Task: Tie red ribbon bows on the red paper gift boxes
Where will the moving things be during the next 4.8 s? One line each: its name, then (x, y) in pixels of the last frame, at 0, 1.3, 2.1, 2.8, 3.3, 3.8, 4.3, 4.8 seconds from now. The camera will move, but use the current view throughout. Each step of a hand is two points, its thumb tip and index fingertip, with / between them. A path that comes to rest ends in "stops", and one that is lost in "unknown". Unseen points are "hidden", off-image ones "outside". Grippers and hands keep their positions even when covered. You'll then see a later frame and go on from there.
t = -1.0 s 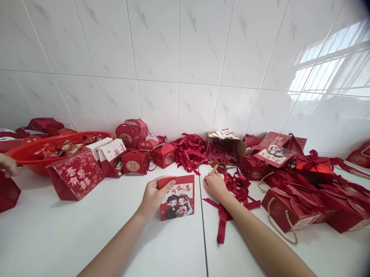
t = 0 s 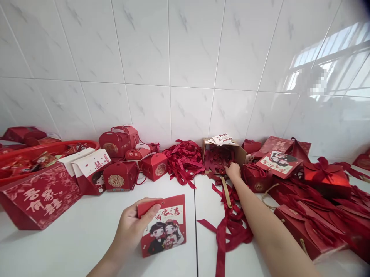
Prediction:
red gift box with cartoon couple: (162, 226) outside outside (171, 223) (169, 229) (168, 231) (170, 231) (172, 233)
red handle strap: (227, 166) (203, 194) (227, 233) (237, 158) (178, 201) (175, 207) (176, 202) (176, 201)
left hand: (160, 205)/(161, 202) outside outside (173, 202)/(173, 199) (168, 201)/(171, 198) (169, 205)/(172, 200) stops
right hand: (225, 163)/(228, 162) (206, 231)/(200, 216) (211, 268)/(205, 247) (239, 154)/(241, 158) (184, 203)/(178, 208) (181, 207)/(176, 212) (180, 205)/(175, 209) (181, 205)/(174, 207)

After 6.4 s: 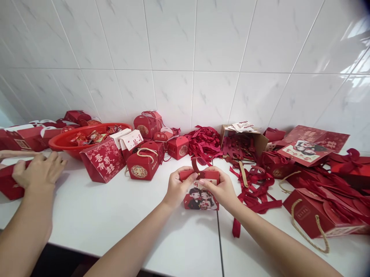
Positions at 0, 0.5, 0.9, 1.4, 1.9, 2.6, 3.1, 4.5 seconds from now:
red gift box with cartoon couple: (201, 193) (200, 188) (199, 191) (200, 192) (205, 189) (205, 182) (206, 190) (208, 186)
red handle strap: (195, 165) (189, 171) (189, 186) (188, 185) (191, 182) (197, 181) (196, 187) (199, 194)
left hand: (198, 174)/(196, 173) (190, 174)/(192, 162) (194, 183)/(198, 182) (196, 184)/(197, 180) (196, 179)/(200, 177) (196, 192)/(201, 180) (195, 195)/(200, 186) (198, 204)/(206, 192)
right hand: (198, 180)/(204, 177) (201, 185)/(203, 184) (202, 191)/(203, 191) (203, 192)/(204, 191) (206, 189)/(208, 187) (208, 188)/(209, 187) (205, 192)/(208, 190) (209, 195)/(214, 194)

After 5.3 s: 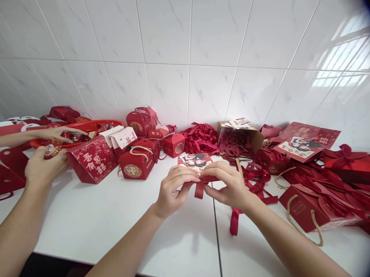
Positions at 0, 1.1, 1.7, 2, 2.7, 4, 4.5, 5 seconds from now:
red gift box with cartoon couple: (195, 166) (199, 184) (198, 192) (198, 191) (287, 117) hidden hidden hidden
red floral gift box: (92, 161) (92, 161) (92, 161) (92, 161) (92, 161) hidden hidden (195, 170)
red handle strap: (199, 190) (200, 180) (196, 171) (196, 170) (294, 110) hidden hidden hidden
left hand: (194, 181)/(201, 182) (192, 183)/(192, 169) (194, 177)/(188, 165) (195, 177)/(188, 165) (196, 173)/(184, 154) unknown
right hand: (206, 182)/(203, 177) (205, 185)/(196, 179) (202, 180)/(205, 179) (201, 179)/(203, 179) (293, 130)/(300, 116) (233, 181)/(227, 176) (256, 168)/(247, 165) (275, 138)/(269, 141)

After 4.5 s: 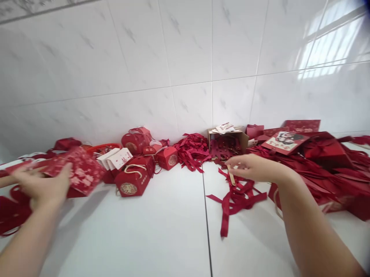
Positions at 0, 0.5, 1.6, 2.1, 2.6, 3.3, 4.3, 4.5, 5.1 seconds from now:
red floral gift box: hidden (177, 179) (173, 186) (172, 187) (173, 186) (175, 184) (175, 180) stops
gold handle strap: (231, 175) (231, 175) (223, 175) (215, 186) (211, 177) (215, 129) (180, 204) (180, 203) (176, 196)
right hand: (230, 170)/(226, 168) (241, 141)/(240, 143) (232, 186)/(234, 184) (232, 191)/(227, 184) (224, 179)/(223, 179) (211, 155)/(209, 149) (184, 195)/(175, 197) (183, 191)/(176, 189) (186, 190)/(182, 191)

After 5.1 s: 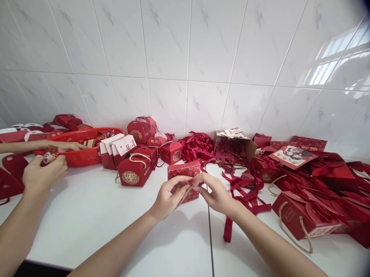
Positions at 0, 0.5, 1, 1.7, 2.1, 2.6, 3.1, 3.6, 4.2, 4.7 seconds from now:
red floral gift box: (184, 177) (184, 177) (184, 177) (184, 182) (188, 186) (190, 194) (194, 195) (223, 171) (223, 186) (228, 182)
gold handle strap: (186, 193) (192, 199) (205, 219) (194, 203) (187, 192) (185, 195) (188, 195) (192, 152) (195, 165) (204, 173)
left hand: (188, 185)/(192, 180) (186, 188)/(192, 187) (192, 193)/(195, 198) (176, 174)/(166, 165) (186, 175)/(181, 172) (188, 177)/(187, 178) (193, 186)/(187, 176) (197, 154)/(194, 158) (175, 151)/(172, 148) (221, 166)/(222, 166)
right hand: (197, 188)/(194, 189) (196, 188)/(192, 192) (200, 200)/(198, 200) (202, 186)/(202, 186) (198, 179)/(198, 180) (196, 179)/(194, 180) (194, 177)/(204, 179) (223, 162)/(237, 161) (232, 184)/(245, 178) (230, 185)/(243, 182)

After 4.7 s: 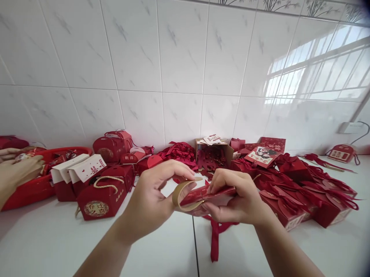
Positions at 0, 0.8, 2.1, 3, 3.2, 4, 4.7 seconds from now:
red floral gift box: (207, 199) (215, 194) (214, 190) (204, 196) (204, 196) (211, 181) hidden
gold handle strap: (177, 197) (184, 201) (197, 205) (187, 186) (188, 183) hidden hidden
left hand: (195, 186)/(195, 185) (203, 196)/(208, 195) (198, 203)/(208, 190) (192, 184)/(189, 170) (196, 182)/(193, 168) (181, 166)/(169, 140) (115, 147)/(94, 132)
right hand: (206, 204)/(218, 199) (208, 202)/(220, 199) (212, 196)/(215, 194) (204, 191)/(199, 185) (203, 189)/(206, 189) (223, 162)/(220, 164) (229, 153)/(233, 138)

